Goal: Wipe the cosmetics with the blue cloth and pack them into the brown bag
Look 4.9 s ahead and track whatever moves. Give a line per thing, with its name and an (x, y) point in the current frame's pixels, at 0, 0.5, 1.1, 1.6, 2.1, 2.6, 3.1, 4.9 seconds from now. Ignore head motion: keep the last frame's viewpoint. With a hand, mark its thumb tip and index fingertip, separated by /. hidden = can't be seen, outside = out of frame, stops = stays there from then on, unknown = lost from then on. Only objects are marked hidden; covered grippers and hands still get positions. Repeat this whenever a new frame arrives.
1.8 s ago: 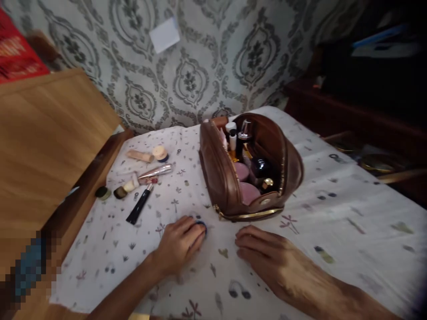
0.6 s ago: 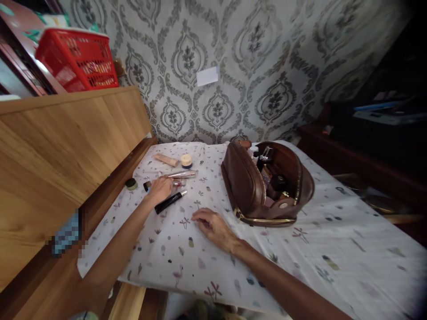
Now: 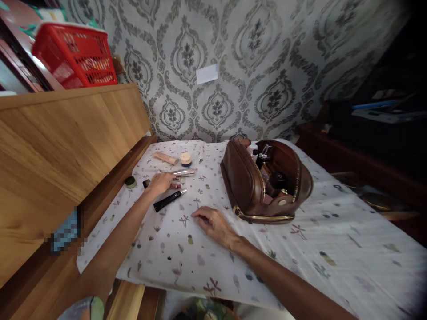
blue cloth: hidden hidden hidden (174, 193) (172, 198) (170, 203) (195, 202) (181, 207)
cream tube with silver cap: hidden hidden (199, 190) (199, 196) (194, 203) (185, 203) (193, 191) (189, 194)
left hand: (174, 181)/(175, 179) (174, 182)/(175, 180) (189, 193)/(192, 191) (174, 186)/(176, 184) (186, 190)/(185, 196) (169, 180)/(172, 192) (199, 199)/(196, 196) (176, 185)/(174, 192)
right hand: (199, 219)/(190, 219) (201, 220)/(192, 218) (203, 202)/(203, 191) (205, 200)/(204, 197) (202, 207)/(197, 205) (195, 216)/(195, 213) (199, 207)/(199, 208) (206, 202)/(208, 197)

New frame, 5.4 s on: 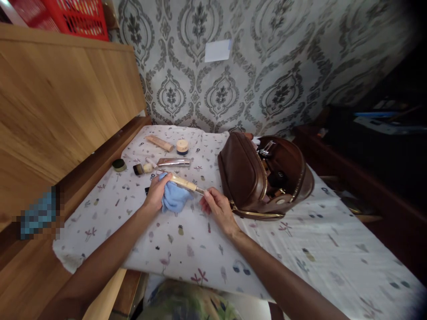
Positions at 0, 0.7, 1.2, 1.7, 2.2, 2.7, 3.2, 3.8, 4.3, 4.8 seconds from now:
blue cloth: (175, 196) (192, 183) (172, 182) (187, 194) (169, 186) (179, 205) (182, 197) (181, 198) stops
cream tube with silver cap: (186, 185) (189, 186) (191, 187) (181, 184) (187, 184) (202, 192) (204, 209) (196, 207) (196, 207) (193, 205)
left hand: (173, 172)/(169, 180) (190, 196)/(197, 184) (165, 182)/(171, 177) (193, 190)/(193, 187) (172, 172)/(170, 172) (188, 198)/(187, 190) (184, 183)/(188, 183) (185, 183)/(185, 187) (182, 182)/(183, 185) (181, 180)/(183, 180)
right hand: (204, 190)/(203, 202) (204, 191)/(204, 201) (209, 188)/(207, 199) (200, 195)/(198, 197) (204, 192)/(204, 192) (207, 191)/(203, 187) (199, 195)/(195, 205) (200, 201)/(196, 206) (205, 198)/(195, 207) (207, 209)/(197, 208)

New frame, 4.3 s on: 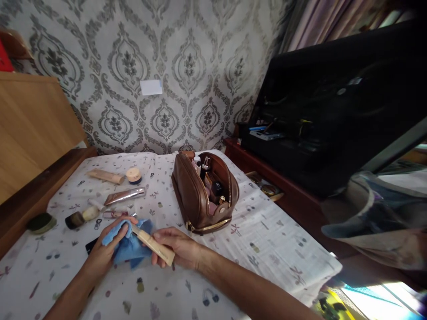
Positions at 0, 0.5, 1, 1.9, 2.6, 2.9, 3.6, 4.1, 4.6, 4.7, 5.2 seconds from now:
blue cloth: (129, 244) (127, 242) (133, 244) (133, 250) (136, 254) (138, 254) (145, 246) (149, 240) (148, 240) (148, 241) (102, 235)
cream tube with silver cap: (153, 244) (149, 243) (156, 245) (214, 172) (213, 173) (214, 172) stops
left hand: (129, 222)/(133, 223) (127, 220)/(133, 218) (131, 222)/(135, 217) (139, 233)/(145, 232) (141, 238)/(148, 235) (141, 238)/(148, 237) (149, 236)/(147, 231) (151, 230)/(151, 228) (147, 231)/(149, 228) (143, 240)/(151, 227) (89, 236)/(104, 223)
right hand: (154, 235)/(148, 247) (154, 250)/(151, 248) (154, 254)/(158, 250) (212, 172)/(219, 176) (222, 181)/(217, 181) (217, 175)/(215, 177) (158, 255)/(166, 248) (168, 261)/(165, 262) (166, 259)/(163, 260) (163, 252)/(162, 254) (140, 243)/(134, 247)

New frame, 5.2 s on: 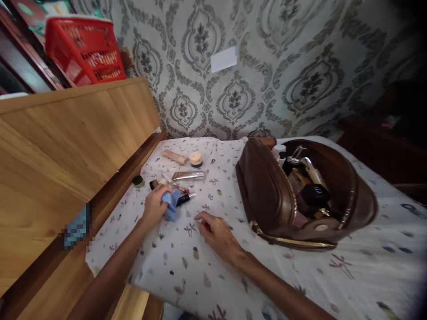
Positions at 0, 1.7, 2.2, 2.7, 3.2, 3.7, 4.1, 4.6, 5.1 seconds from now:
blue cloth: (171, 204) hidden hidden (147, 186) (201, 226) (194, 225) (192, 226) (197, 226) (203, 208)
white cosmetic stick with pink ring: hidden hidden hidden hidden (209, 199) (206, 217) (211, 215) (205, 217) (221, 205)
right hand: (199, 222)/(193, 223) (201, 229)/(195, 225) (201, 229)/(195, 224) (203, 228)/(197, 225) (206, 215)/(202, 203) (205, 227)/(199, 220) (210, 211)/(212, 211) (201, 222)/(207, 229) (215, 208)/(214, 205)

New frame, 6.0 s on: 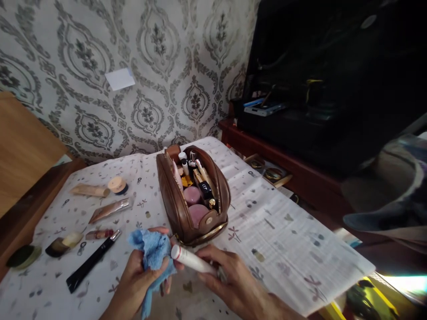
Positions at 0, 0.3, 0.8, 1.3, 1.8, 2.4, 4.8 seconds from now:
blue cloth: (151, 253) (151, 249) (154, 245) (159, 247) (159, 251) (158, 253) (154, 248)
white cosmetic stick with pink ring: (193, 260) (204, 252) (216, 244) (225, 186) (195, 165) (193, 172) (187, 188)
left hand: (168, 253)/(162, 230) (166, 248)/(160, 245) (171, 247)/(160, 250) (166, 252)/(165, 251) (164, 265)/(169, 252) (166, 266)/(162, 266) (164, 252)/(160, 249)
right hand: (198, 272)/(194, 266) (209, 262)/(200, 256) (223, 260)/(212, 246) (228, 198)/(230, 173) (201, 175)/(195, 167) (206, 180)/(202, 180) (194, 187)/(184, 188)

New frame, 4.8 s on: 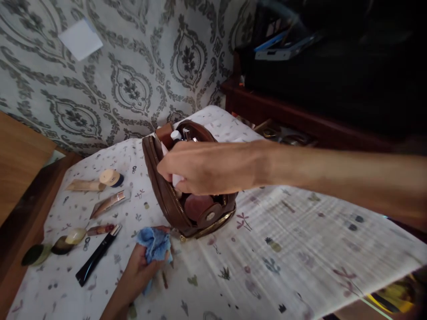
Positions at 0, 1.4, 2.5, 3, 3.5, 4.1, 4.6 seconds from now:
blue cloth: (154, 244) (155, 245) (138, 251) (94, 234) (19, 257) (105, 232) (116, 243)
left hand: (164, 249)/(162, 242) (166, 254)/(166, 240) (146, 258)/(156, 238) (104, 233)/(108, 238) (14, 249)/(37, 237) (115, 239)/(113, 231) (124, 249)/(126, 244)

